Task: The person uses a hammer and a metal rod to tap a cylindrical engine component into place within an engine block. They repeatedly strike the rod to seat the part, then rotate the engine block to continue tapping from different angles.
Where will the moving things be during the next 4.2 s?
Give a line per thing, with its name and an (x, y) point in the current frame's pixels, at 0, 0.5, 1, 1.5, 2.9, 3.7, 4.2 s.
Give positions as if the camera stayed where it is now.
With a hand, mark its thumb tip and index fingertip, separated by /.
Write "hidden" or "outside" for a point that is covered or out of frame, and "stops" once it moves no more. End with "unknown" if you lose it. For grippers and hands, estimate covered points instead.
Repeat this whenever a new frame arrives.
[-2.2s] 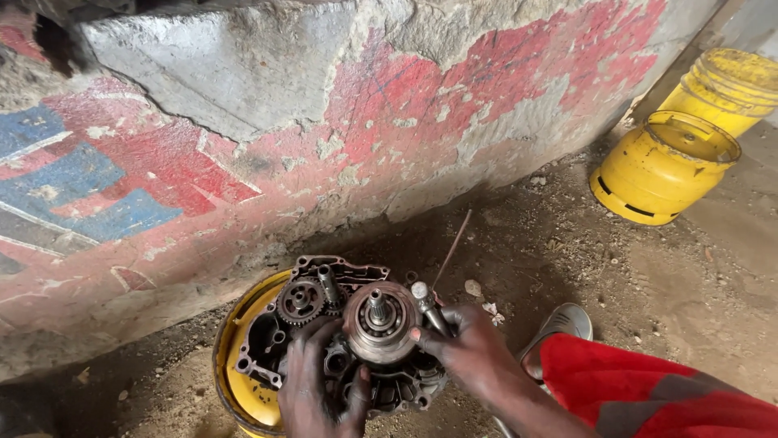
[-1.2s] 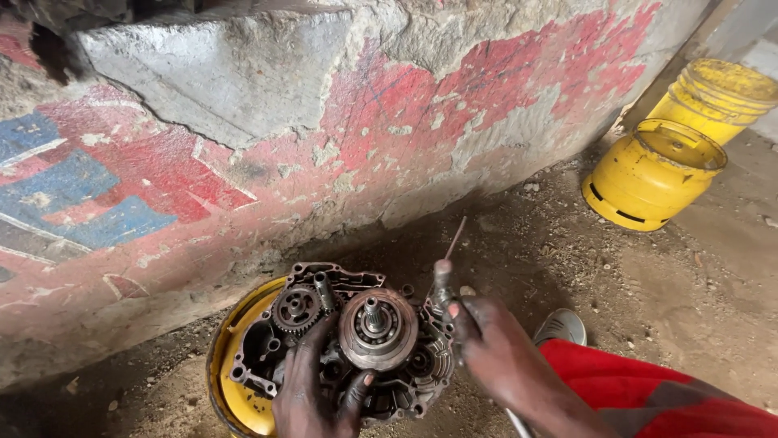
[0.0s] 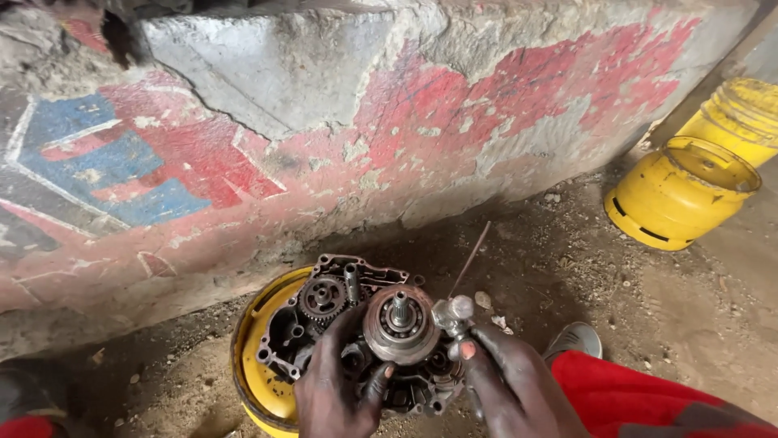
steel hammer: (461, 341) (399, 354) (389, 376) (404, 351) (491, 291) (472, 287) (459, 297)
left hand: (394, 370)/(354, 311) (415, 389)/(334, 306) (406, 381)/(332, 307) (406, 387)/(324, 304) (386, 376)/(364, 337) (380, 368)/(358, 328) (388, 367)/(359, 320)
right hand: (459, 353)/(456, 323) (406, 366)/(398, 345) (389, 404)/(372, 374) (408, 370)/(390, 339) (489, 306)/(491, 341) (483, 313)/(464, 274) (472, 328)/(458, 287)

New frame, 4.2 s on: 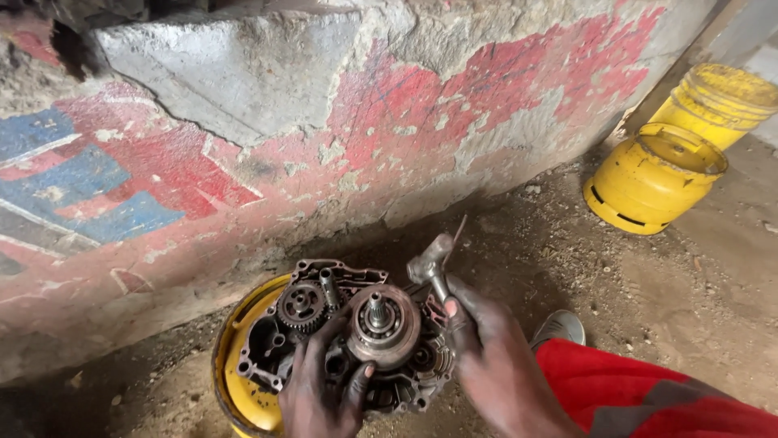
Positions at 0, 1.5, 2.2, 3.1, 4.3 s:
steel hammer: (441, 290) (454, 299) (495, 245) (452, 319) (435, 279)
left hand: (373, 362)/(344, 317) (348, 359)/(343, 326) (373, 365)/(352, 337) (382, 361)/(366, 346) (379, 362)/(364, 351)
right hand: (454, 319)/(441, 280) (462, 335)/(445, 309) (508, 273)/(490, 235) (468, 322)/(451, 346) (442, 305)/(415, 293)

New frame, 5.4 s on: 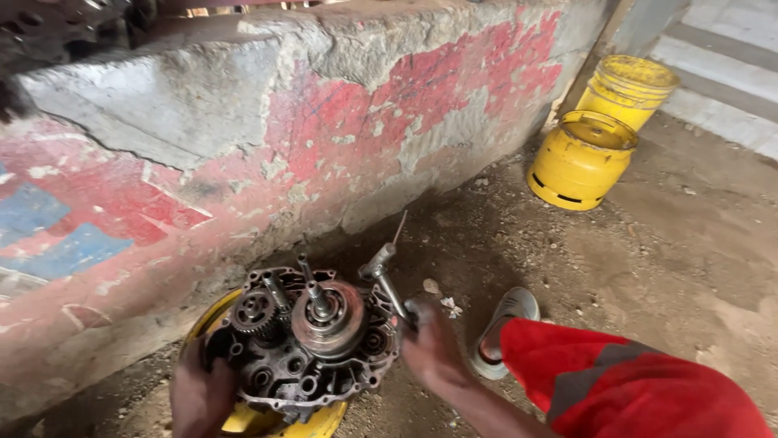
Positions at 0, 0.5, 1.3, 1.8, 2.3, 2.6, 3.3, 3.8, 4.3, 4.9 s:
steel hammer: (391, 293) (378, 299) (384, 301) (383, 300) (381, 298) (384, 296) (378, 295) (373, 305) (374, 306) (369, 310)
engine block half with crankshaft and gears: (305, 339) (299, 345) (304, 355) (300, 350) (301, 356) (306, 350) (283, 349) stops
left hand: (219, 360)/(218, 349) (225, 337)/(207, 294) (302, 286)/(313, 289) (292, 287)/(314, 281) (288, 279)/(309, 275) (318, 258)/(300, 259) (316, 361)/(286, 285) (330, 366)/(288, 292) (297, 368)/(290, 290) (329, 367)/(289, 294)
right hand: (400, 323)/(401, 311) (394, 325)/(394, 313) (393, 324)/(391, 325) (390, 320)/(390, 325) (390, 320)/(388, 324) (391, 321)/(390, 319) (386, 318)/(385, 309) (394, 334)/(387, 305) (386, 338)/(384, 316) (385, 324)/(388, 341)

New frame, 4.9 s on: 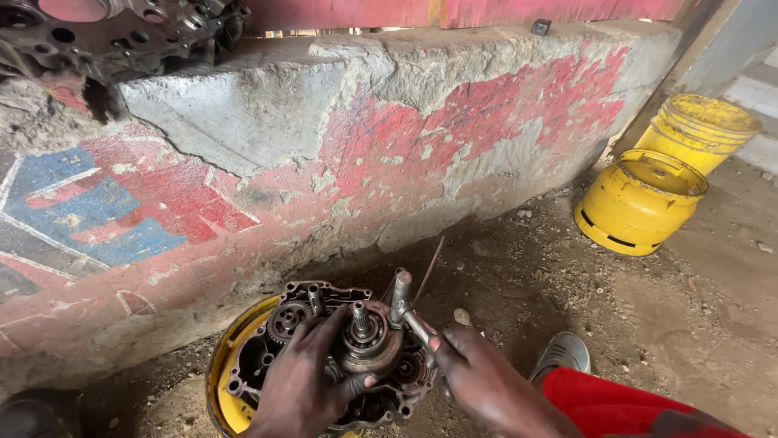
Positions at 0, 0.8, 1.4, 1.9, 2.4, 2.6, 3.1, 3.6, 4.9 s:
steel hammer: (421, 328) (448, 286) (443, 309) (426, 309) (431, 308) (449, 297) (425, 299) (398, 315) (427, 277)
engine block half with crankshaft and gears: (334, 356) (334, 358) (334, 351) (344, 360) (355, 363) (352, 363) (342, 364) (333, 366) (340, 366)
left hand: (376, 380)/(344, 301) (372, 379)/(349, 304) (378, 374)/(352, 309) (360, 378)/(356, 302) (394, 290)/(389, 293) (402, 310)/(396, 312) (358, 325)/(343, 314) (387, 378)/(329, 332) (378, 384)/(329, 328)
right hand: (436, 345)/(437, 363) (468, 304)/(453, 339) (456, 342)/(447, 361) (438, 340)/(433, 350) (435, 320)/(423, 340) (451, 311)/(435, 327) (431, 325)/(418, 328) (421, 348)/(408, 303) (443, 316)/(426, 273)

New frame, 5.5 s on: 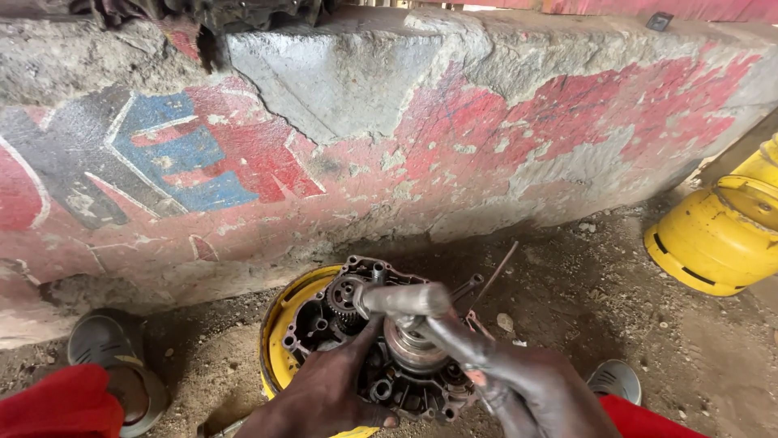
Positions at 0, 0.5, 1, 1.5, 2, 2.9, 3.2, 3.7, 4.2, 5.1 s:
steel hammer: (428, 325) (456, 324) (430, 352) (539, 291) (498, 318) (503, 333) (532, 333) (459, 308) (404, 302) (408, 306)
engine block half with crankshaft and gears: (385, 342) (391, 338) (391, 342) (398, 341) (399, 336) (403, 336) (406, 344) (407, 344) (391, 349) (386, 348)
left hand: (390, 426)/(386, 313) (391, 427)/(383, 319) (391, 425)/(385, 319) (389, 426)/(387, 311) (404, 424)/(384, 307) (428, 383)/(380, 309) (433, 387)/(386, 310) (469, 403)/(458, 365) (398, 345)/(399, 349) (399, 348)/(393, 329)
right hand: (471, 387)/(434, 325) (475, 384)/(438, 326) (470, 404)/(437, 343) (516, 313)/(526, 334) (481, 318)/(477, 328) (485, 344)/(481, 343) (511, 337)/(500, 335) (467, 315)/(452, 308) (501, 337)/(481, 353) (459, 359)/(447, 369)

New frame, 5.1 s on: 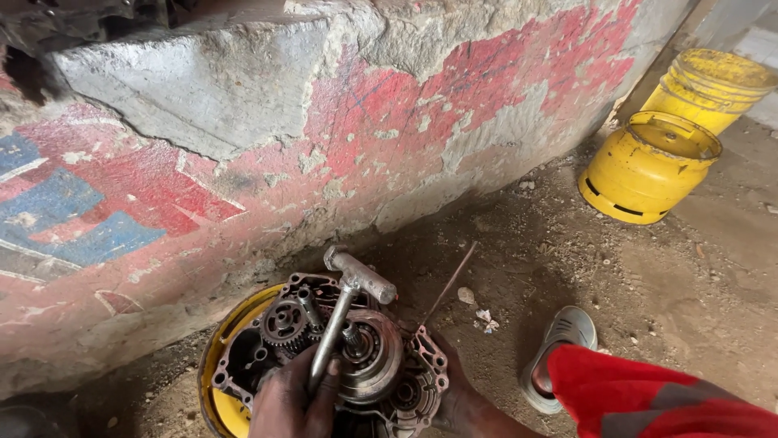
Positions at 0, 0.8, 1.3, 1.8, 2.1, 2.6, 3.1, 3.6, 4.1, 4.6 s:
steel hammer: (340, 316) (337, 310) (334, 313) (332, 311) (332, 312) (326, 307) (370, 313) (408, 325) (408, 341) (414, 331)
engine block half with crankshaft and gears: (334, 360) (331, 359) (330, 357) (329, 355) (329, 356) (322, 361) (322, 361) (314, 366) (321, 358) (319, 359)
left hand: (337, 364)/(331, 343) (338, 361)/(329, 339) (334, 364)/(327, 341) (334, 359)/(325, 338) (333, 361)/(324, 339) (329, 355)/(336, 342) (362, 370)/(363, 318) (345, 380)/(302, 347) (363, 387)/(305, 345) (348, 387)/(300, 351)
right hand: (408, 353)/(402, 364) (409, 290)/(380, 282) (408, 308)/(396, 288) (412, 312)/(394, 291) (415, 323)/(379, 284) (360, 291)/(369, 305) (370, 291)/(361, 242) (421, 345)/(418, 328) (414, 364)/(397, 354) (420, 356)/(407, 354)

